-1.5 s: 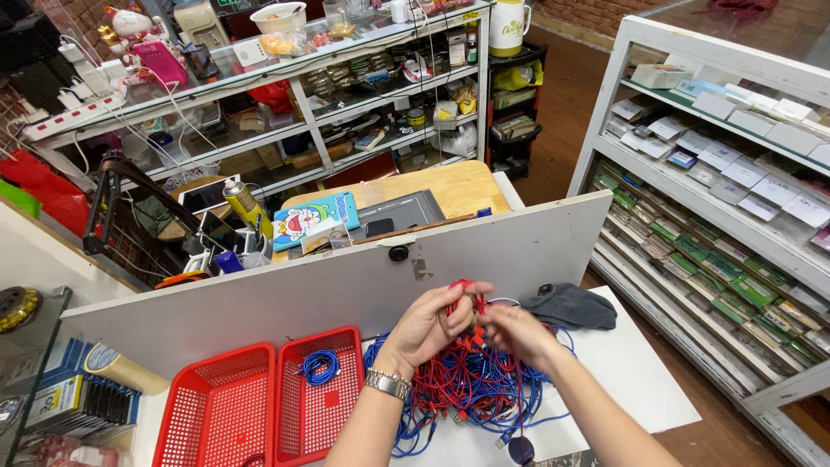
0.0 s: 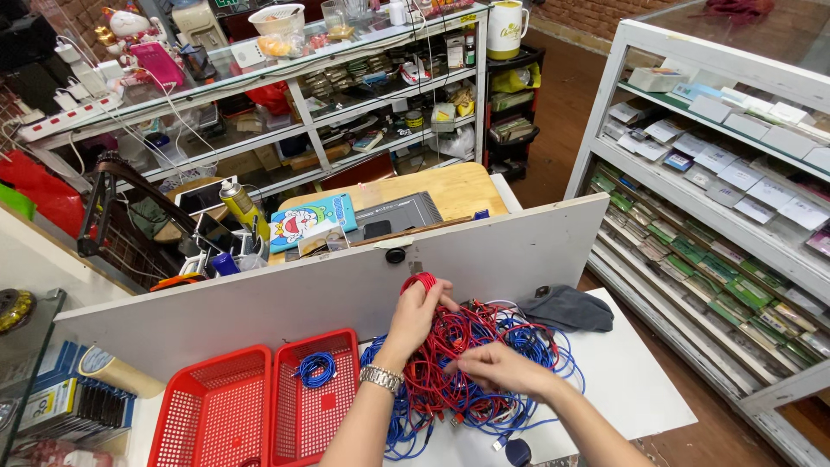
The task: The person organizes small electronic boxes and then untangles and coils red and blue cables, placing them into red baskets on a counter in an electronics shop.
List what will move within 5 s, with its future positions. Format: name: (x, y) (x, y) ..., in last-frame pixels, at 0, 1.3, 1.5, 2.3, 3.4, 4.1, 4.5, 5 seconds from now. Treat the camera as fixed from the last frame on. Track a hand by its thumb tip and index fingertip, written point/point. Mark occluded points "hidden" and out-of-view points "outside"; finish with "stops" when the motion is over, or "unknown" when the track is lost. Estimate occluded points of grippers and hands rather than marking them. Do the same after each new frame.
red cable: (421, 285) (448, 341) (459, 335) (485, 319) (448, 327) (274, 389) (230, 405) (219, 407)
left hand: (439, 280)/(451, 288) (463, 314)/(479, 331) (470, 295)/(483, 322) (475, 317)/(481, 293) (435, 324)/(427, 317) (249, 400)/(248, 394) (204, 418)/(202, 409) (210, 406)/(178, 405)
right hand: (464, 364)/(454, 373) (467, 332)/(450, 314) (464, 324)/(458, 318) (498, 315)/(479, 299) (457, 320)/(452, 309) (281, 380)/(283, 369) (236, 395)/(236, 384) (214, 394)/(222, 374)

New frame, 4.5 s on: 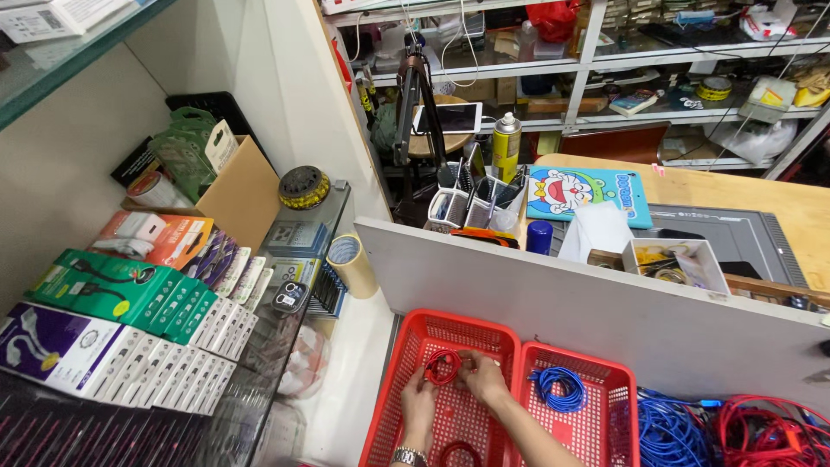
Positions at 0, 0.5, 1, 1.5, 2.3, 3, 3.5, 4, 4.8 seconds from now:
red cable: hidden hidden hidden hidden outside (783, 461) outside outside outside
left hand: (428, 377)/(423, 362) (439, 370)/(410, 350) (629, 400)/(618, 369) outside outside (762, 397)/(777, 386) outside outside outside
right hand: (460, 369)/(458, 353) (451, 365)/(457, 343) (733, 441)/(735, 419) outside outside outside outside outside outside

